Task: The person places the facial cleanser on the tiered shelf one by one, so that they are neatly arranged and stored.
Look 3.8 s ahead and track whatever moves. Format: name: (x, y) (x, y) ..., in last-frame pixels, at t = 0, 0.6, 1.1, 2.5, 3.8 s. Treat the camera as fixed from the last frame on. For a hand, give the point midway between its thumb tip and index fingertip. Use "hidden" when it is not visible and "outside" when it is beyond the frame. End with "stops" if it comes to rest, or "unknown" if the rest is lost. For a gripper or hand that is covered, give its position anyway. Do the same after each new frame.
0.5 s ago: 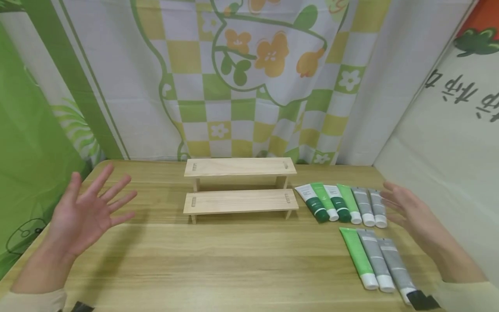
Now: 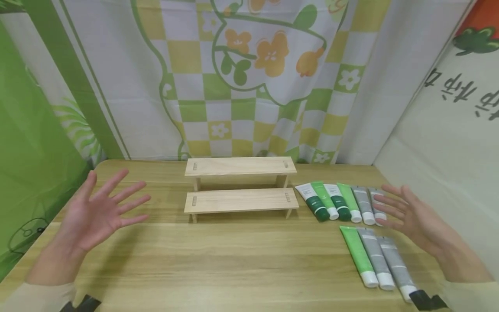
left hand: (119, 171) (137, 168) (162, 165) (191, 166) (190, 165)
right hand: (393, 188) (393, 200) (400, 221) (406, 258) (396, 252)

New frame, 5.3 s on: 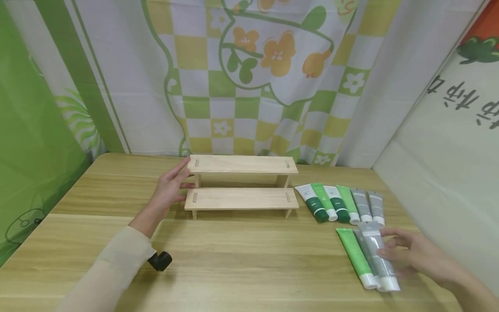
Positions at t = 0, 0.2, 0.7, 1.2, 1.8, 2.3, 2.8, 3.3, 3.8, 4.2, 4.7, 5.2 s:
gray cleanser tube with white cap: (379, 257) (369, 251) (343, 235) (317, 215) (293, 203) (279, 190) (264, 181) (253, 173) (243, 164) (236, 156) (222, 146) (208, 139)
right hand: (380, 241) (369, 236) (345, 221) (320, 204) (297, 192) (284, 181) (270, 173) (260, 165) (250, 157) (243, 150) (229, 141) (215, 134)

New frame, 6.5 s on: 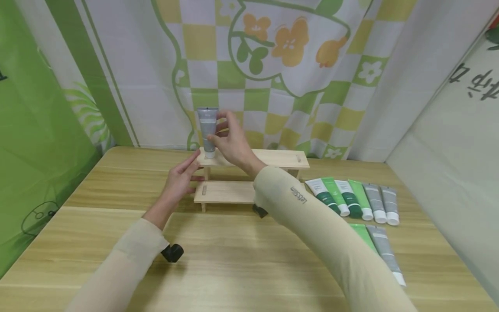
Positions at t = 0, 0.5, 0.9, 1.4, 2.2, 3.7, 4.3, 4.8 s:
gray cleanser tube with white cap: (386, 254) (386, 254) (386, 254) (386, 254) (386, 254) (386, 254) (386, 254) (397, 256)
right hand: (216, 127) (216, 128) (219, 132) (237, 147) (288, 183) (393, 232) (395, 241) (391, 245)

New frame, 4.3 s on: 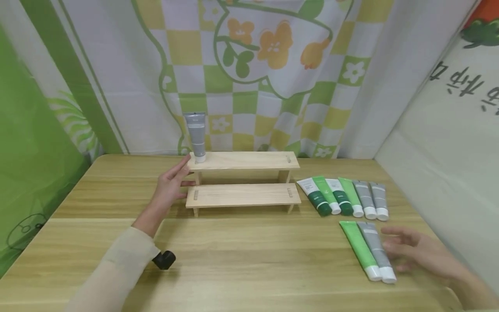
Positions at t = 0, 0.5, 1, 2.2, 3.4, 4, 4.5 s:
gray cleanser tube with white cap: (377, 251) (375, 251) (374, 249) (379, 251) (343, 221) (314, 201) (283, 179)
right hand: (384, 236) (381, 241) (375, 239) (375, 240) (341, 207) (316, 190) (288, 171)

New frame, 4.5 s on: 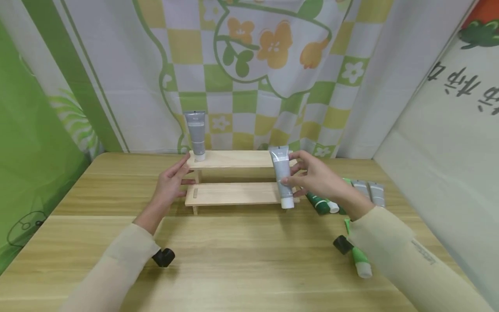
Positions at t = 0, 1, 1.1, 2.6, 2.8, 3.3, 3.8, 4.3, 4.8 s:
gray cleanser tube with white cap: (283, 177) (246, 145) (242, 142) (217, 136) stops
right hand: (288, 170) (251, 140) (248, 137) (222, 132) (222, 133) (223, 135) (233, 144) (261, 159) (297, 181)

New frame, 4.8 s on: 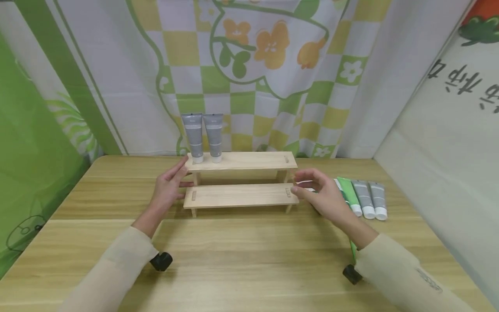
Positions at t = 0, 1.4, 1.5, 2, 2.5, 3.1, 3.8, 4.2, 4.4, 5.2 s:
light green cleanser tube with white cap: (354, 251) (354, 251) (354, 251) (357, 248) (352, 249) (350, 250) (330, 240) (318, 227) (312, 223) (291, 193)
right hand: (296, 182) (366, 230) (367, 232) (363, 237) (359, 237) (359, 238) (343, 228) (331, 215) (325, 207) (294, 178)

